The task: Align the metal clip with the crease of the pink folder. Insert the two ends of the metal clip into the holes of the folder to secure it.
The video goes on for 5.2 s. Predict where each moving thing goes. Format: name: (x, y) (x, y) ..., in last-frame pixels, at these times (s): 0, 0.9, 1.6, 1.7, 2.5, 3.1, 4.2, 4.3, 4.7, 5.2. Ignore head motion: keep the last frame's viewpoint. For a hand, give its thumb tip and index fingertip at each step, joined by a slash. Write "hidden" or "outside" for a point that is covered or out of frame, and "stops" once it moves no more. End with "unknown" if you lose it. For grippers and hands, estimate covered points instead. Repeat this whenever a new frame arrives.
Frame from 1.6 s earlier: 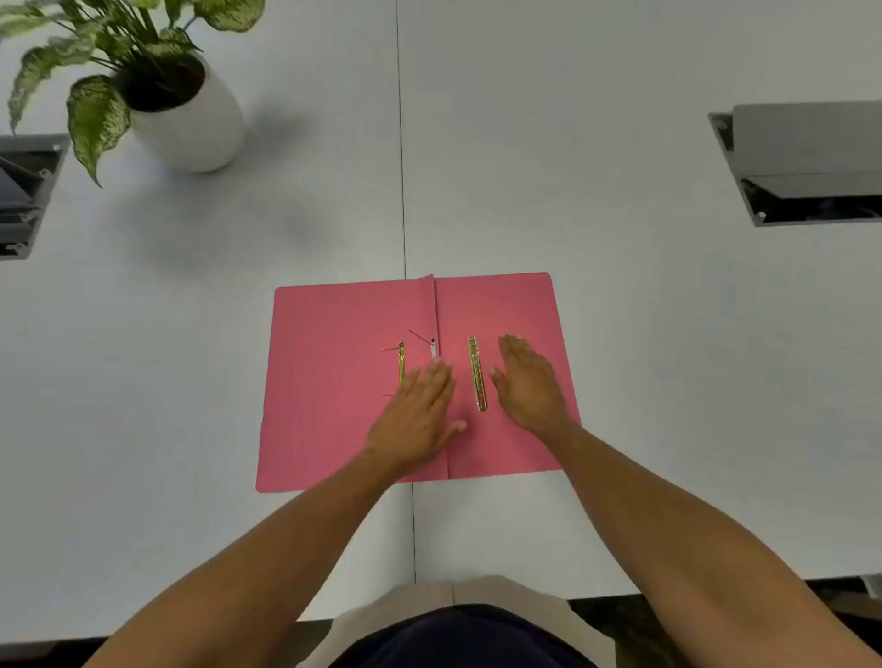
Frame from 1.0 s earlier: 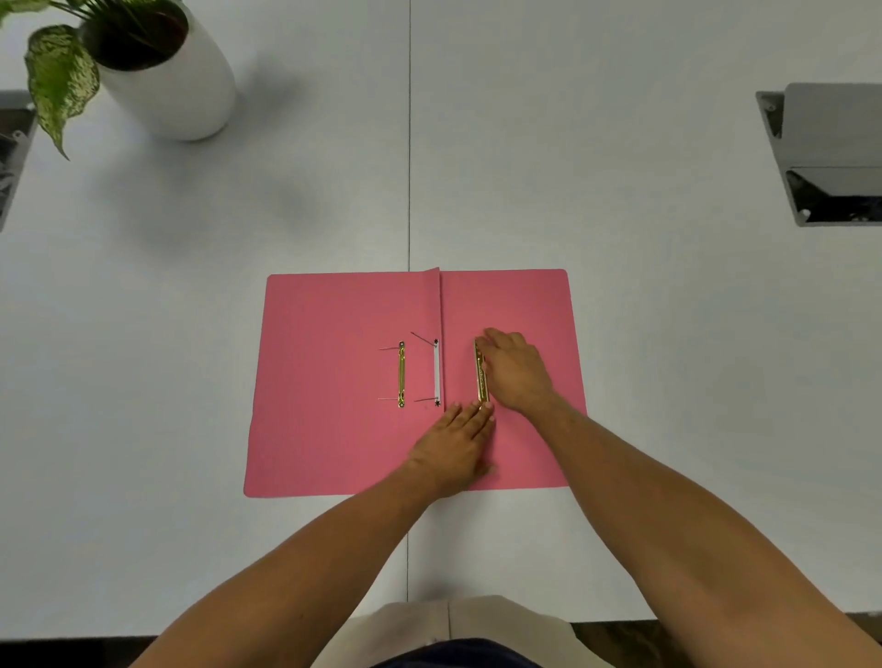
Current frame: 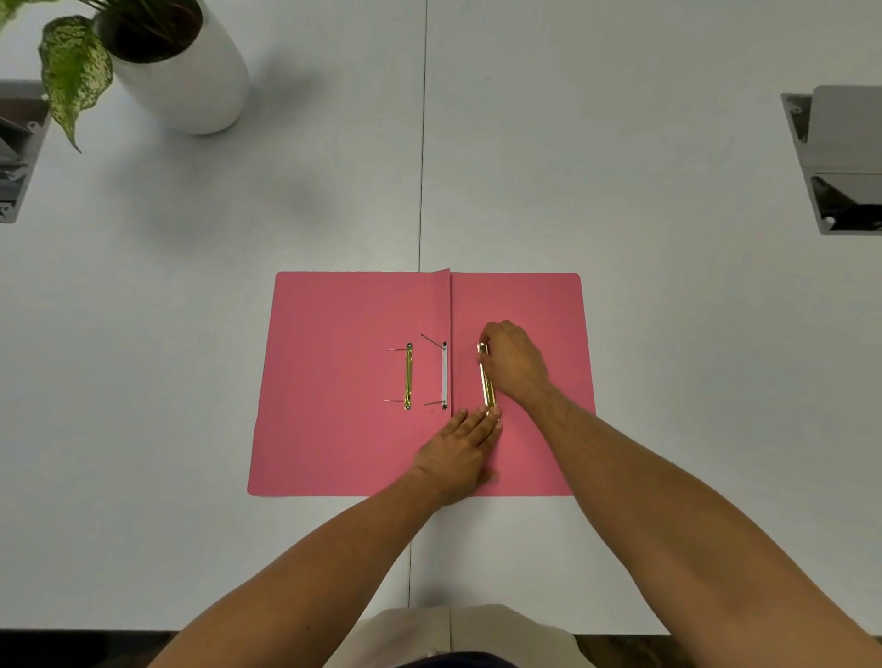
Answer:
gold metal clip bar: (487, 376) (457, 379) (438, 378) stops
left hand: (496, 463)/(500, 415) (418, 410)/(419, 408) (425, 411)/(436, 403) (426, 410)/(437, 403) (428, 411)/(436, 402) (428, 408)/(437, 400) (434, 351)/(444, 345) stops
right hand: (484, 353)/(485, 346) (464, 352)/(465, 341) (443, 348)/(444, 336) (443, 346)/(444, 335) (441, 341)/(440, 328) (440, 341)/(440, 329) (440, 334)/(440, 325) (441, 335)/(439, 328) stops

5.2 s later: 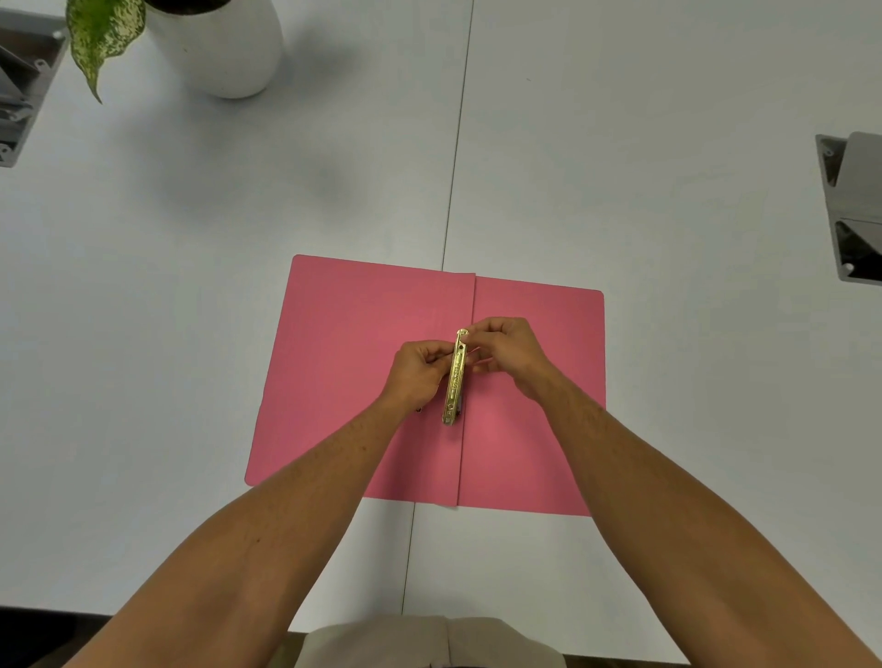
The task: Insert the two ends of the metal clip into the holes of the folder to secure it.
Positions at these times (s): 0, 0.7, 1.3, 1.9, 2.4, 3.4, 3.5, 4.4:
left hand: (455, 359)/(461, 352) (454, 358)/(461, 351) (456, 357)/(466, 349) (457, 377)/(457, 353) (459, 378)/(456, 366) (460, 373)/(446, 359) stops
right hand: (462, 339)/(462, 340) (468, 342)/(463, 343) (468, 343)/(465, 342) (469, 346)/(467, 342) (474, 357)/(474, 344) (464, 345)/(467, 351) (464, 346)/(466, 347) (472, 362)/(466, 346)

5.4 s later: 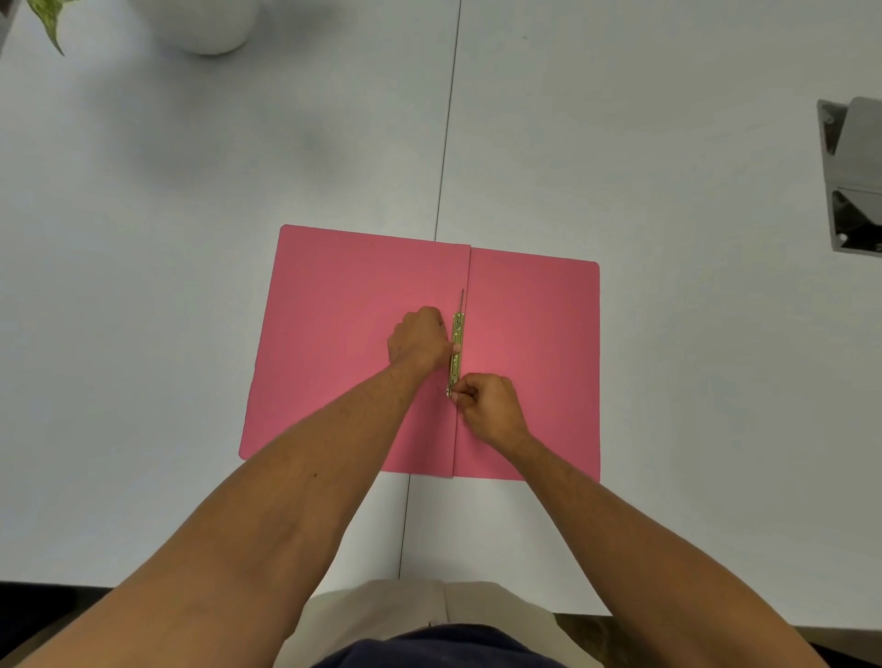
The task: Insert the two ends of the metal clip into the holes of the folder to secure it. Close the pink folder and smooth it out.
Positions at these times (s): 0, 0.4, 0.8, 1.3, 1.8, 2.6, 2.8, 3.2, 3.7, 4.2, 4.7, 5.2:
pink folder: (431, 357) (431, 357) (431, 357) (431, 357) (431, 357) (431, 357) (431, 357) (453, 356) (465, 355) (474, 360) (498, 357) (500, 368)
gold metal clip bar: (455, 354) (459, 354) (463, 355) (466, 355) (463, 368) (498, 434) (498, 434) (498, 434) (498, 434) (498, 434) hidden hidden
left hand: (459, 349)/(445, 340) (459, 350)/(445, 341) (458, 350)/(445, 341) (458, 349)/(443, 341) (452, 346)/(442, 344) (369, 386)/(291, 356) (348, 380)/(272, 359) (331, 371)/(267, 351) (309, 320)/(296, 328) (367, 282)/(361, 298) (485, 367)/(472, 341) (438, 379)/(409, 357)
right hand: (456, 397)/(451, 397) (461, 403)/(445, 401) (458, 396)/(451, 397) (452, 403)/(454, 406) (456, 413)/(452, 410) (458, 425)/(464, 381) (462, 425)/(467, 384) (475, 409)/(487, 373) (481, 412)/(494, 369) (455, 411)/(435, 364) (571, 341)/(521, 345) (565, 386)/(573, 369)

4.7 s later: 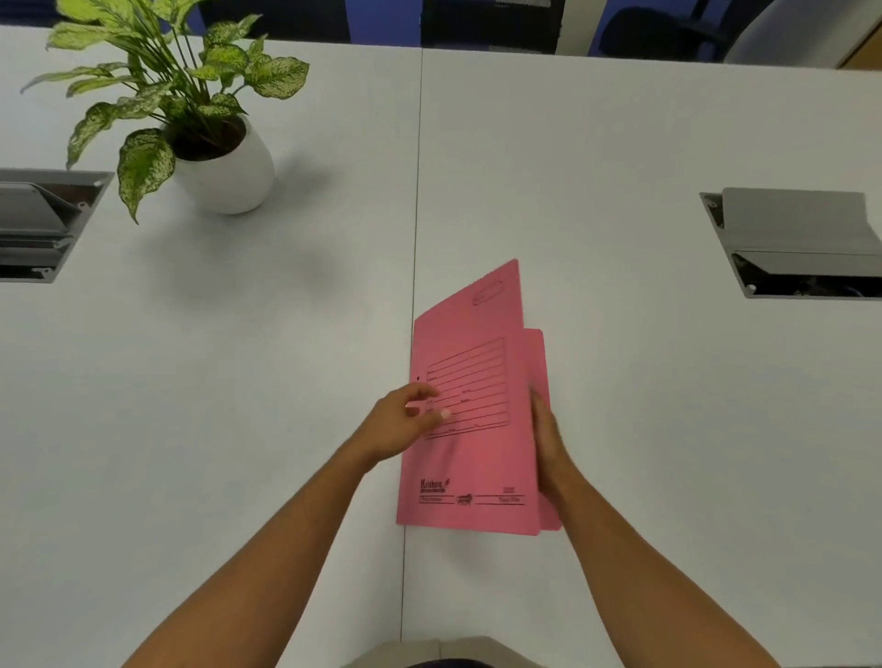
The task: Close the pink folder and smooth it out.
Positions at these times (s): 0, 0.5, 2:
pink folder: (471, 410) (480, 428) (365, 316)
left hand: (452, 409)/(442, 393) (421, 435)/(397, 422) (303, 312)/(292, 289)
right hand: (519, 381)/(480, 390) (534, 431)/(541, 417) (413, 315)/(418, 308)

